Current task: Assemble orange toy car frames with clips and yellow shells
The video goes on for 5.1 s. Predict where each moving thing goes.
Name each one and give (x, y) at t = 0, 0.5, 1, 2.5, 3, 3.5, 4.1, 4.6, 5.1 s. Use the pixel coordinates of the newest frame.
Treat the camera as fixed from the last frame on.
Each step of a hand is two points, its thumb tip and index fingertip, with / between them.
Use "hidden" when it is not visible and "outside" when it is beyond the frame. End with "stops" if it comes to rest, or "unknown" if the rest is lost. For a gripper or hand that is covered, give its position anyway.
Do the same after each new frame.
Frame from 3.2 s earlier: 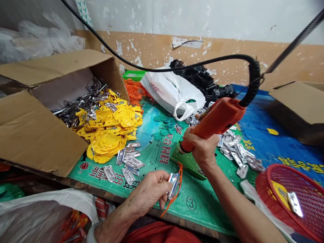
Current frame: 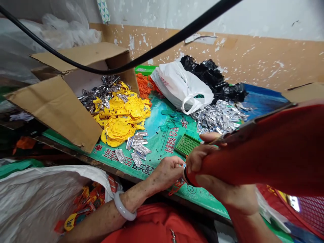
orange electric screwdriver: (258, 152) (257, 166) (272, 137) (238, 99) stops
orange toy car frame: (178, 184) (176, 186) (184, 164) hidden (199, 175) (204, 179) (190, 194) (196, 186) (174, 178)
left hand: (187, 171)/(188, 174) (186, 172)/(185, 177) (182, 165)/(178, 163) unknown
right hand: (189, 171)/(202, 163) (194, 165)/(198, 165) (246, 141)/(250, 138) unknown

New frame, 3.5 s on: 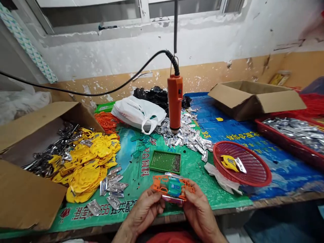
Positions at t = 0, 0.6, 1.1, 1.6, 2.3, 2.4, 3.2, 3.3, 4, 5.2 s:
orange toy car frame: (174, 188) (166, 210) (169, 198) (142, 203) (124, 203) (124, 200) (209, 179) (215, 180) (236, 182) hidden
yellow toy car shell: hidden hidden hidden hidden hidden (103, 157) (236, 223) (238, 229) (236, 216) (209, 212)
left hand: (163, 193)/(165, 189) (152, 179)/(164, 187) (165, 214)/(169, 190) (140, 205)/(146, 190) (117, 195)/(121, 184) (118, 194)/(122, 184) (197, 165)/(202, 164) (203, 165)/(209, 165) (238, 178)/(234, 175) unknown
right hand: (185, 190)/(183, 180) (179, 199)/(176, 189) unknown

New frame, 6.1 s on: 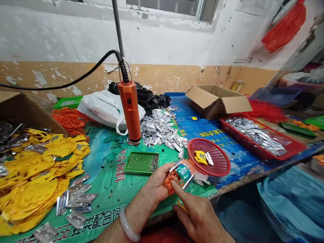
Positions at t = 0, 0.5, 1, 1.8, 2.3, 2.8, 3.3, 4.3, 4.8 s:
orange toy car frame: (178, 171) (181, 171) (183, 171) (183, 173) (182, 177) (174, 182) (151, 187) (148, 198) (146, 201)
yellow toy car shell: (183, 207) (178, 194) (181, 199) (186, 209) (183, 215) (178, 223) (164, 220) (151, 170) (146, 174)
right hand: (179, 207)/(173, 182) (173, 194)/(168, 175) unknown

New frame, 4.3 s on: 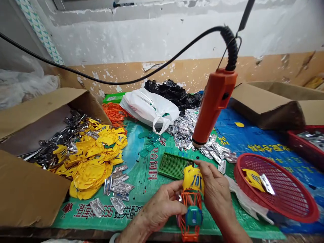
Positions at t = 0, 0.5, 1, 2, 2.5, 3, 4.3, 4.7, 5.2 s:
orange toy car frame: (192, 215) (188, 215) (179, 214) (169, 194) (171, 194) (170, 197) (176, 238) (175, 233) (169, 232)
yellow toy car shell: (193, 180) (185, 182) (186, 184) (196, 194) (198, 196) (198, 199) (186, 206) (182, 200) (179, 201)
left hand: (188, 215)/(197, 188) (191, 206)/(196, 190) (188, 203)/(194, 197) (186, 214)/(195, 196) (190, 216)/(196, 198) (191, 218)/(196, 201) (189, 215)/(192, 211) (185, 213)/(189, 210) (179, 201)/(181, 216)
right hand: (199, 161)/(193, 163) (187, 173)/(184, 167) (180, 184)/(181, 170) (196, 217)/(201, 185) (195, 218)/(206, 180) (196, 225)/(200, 183) (182, 201)/(191, 203) (180, 199)/(182, 198) (178, 203)/(180, 205)

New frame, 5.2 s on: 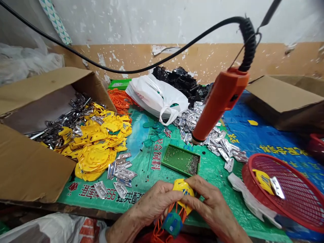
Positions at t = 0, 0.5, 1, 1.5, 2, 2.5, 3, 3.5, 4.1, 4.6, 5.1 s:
orange electric screwdriver: (218, 106) (218, 106) (203, 104) (195, 122) (195, 124) (195, 124) (195, 125) (227, 127) (225, 138) (226, 141) (229, 151)
orange toy car frame: (171, 222) (168, 212) (165, 213) (163, 210) (164, 205) (164, 204) (165, 203) (167, 203) (166, 203) (166, 203) (165, 206)
yellow toy car shell: (183, 194) (176, 183) (171, 185) (169, 183) (167, 179) stops
left hand: (184, 194)/(183, 208) (178, 182)/(183, 190) (173, 187)/(176, 192) (173, 185)/(175, 188) (171, 180)/(174, 184) (170, 180)/(173, 183) (171, 178)/(173, 182) (172, 178)/(174, 179) (171, 178)/(171, 182) (172, 179)/(174, 182) (172, 181)/(174, 186)
right hand: (182, 196)/(184, 197) (214, 155)/(225, 138) (179, 108)/(185, 107) (171, 130)/(177, 129) (172, 132)/(176, 131) (171, 133)/(176, 132) (171, 133)/(176, 133) (188, 136)/(199, 126) (185, 149)/(195, 135) (180, 153)/(187, 142) (182, 160)/(190, 143)

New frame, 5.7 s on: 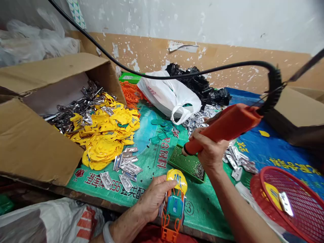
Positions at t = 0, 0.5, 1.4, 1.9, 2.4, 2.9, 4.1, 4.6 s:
orange electric screwdriver: (223, 128) (214, 128) (246, 151) (240, 155) (239, 157) (237, 169) (212, 135) (215, 133)
orange toy car frame: (174, 209) (174, 204) (172, 198) (172, 198) (171, 198) (169, 201) (169, 201) (169, 204)
yellow toy car shell: (177, 180) (176, 178) (172, 172) (171, 172) (171, 173) (169, 175) (171, 175) (174, 179)
left hand: (180, 182)/(183, 183) (180, 179)/(181, 181) (176, 174)/(176, 175) (175, 174)/(175, 176) (175, 174)/(174, 176) (174, 175)/(175, 177) (175, 176)/(176, 180) (174, 176)/(174, 181)
right hand: (193, 132)/(200, 132) (188, 134)/(193, 134) (224, 154)/(233, 140) (211, 162)/(219, 140) (201, 163)/(210, 145) (202, 172)/(208, 155) (184, 141)/(192, 140) (185, 138)/(194, 138)

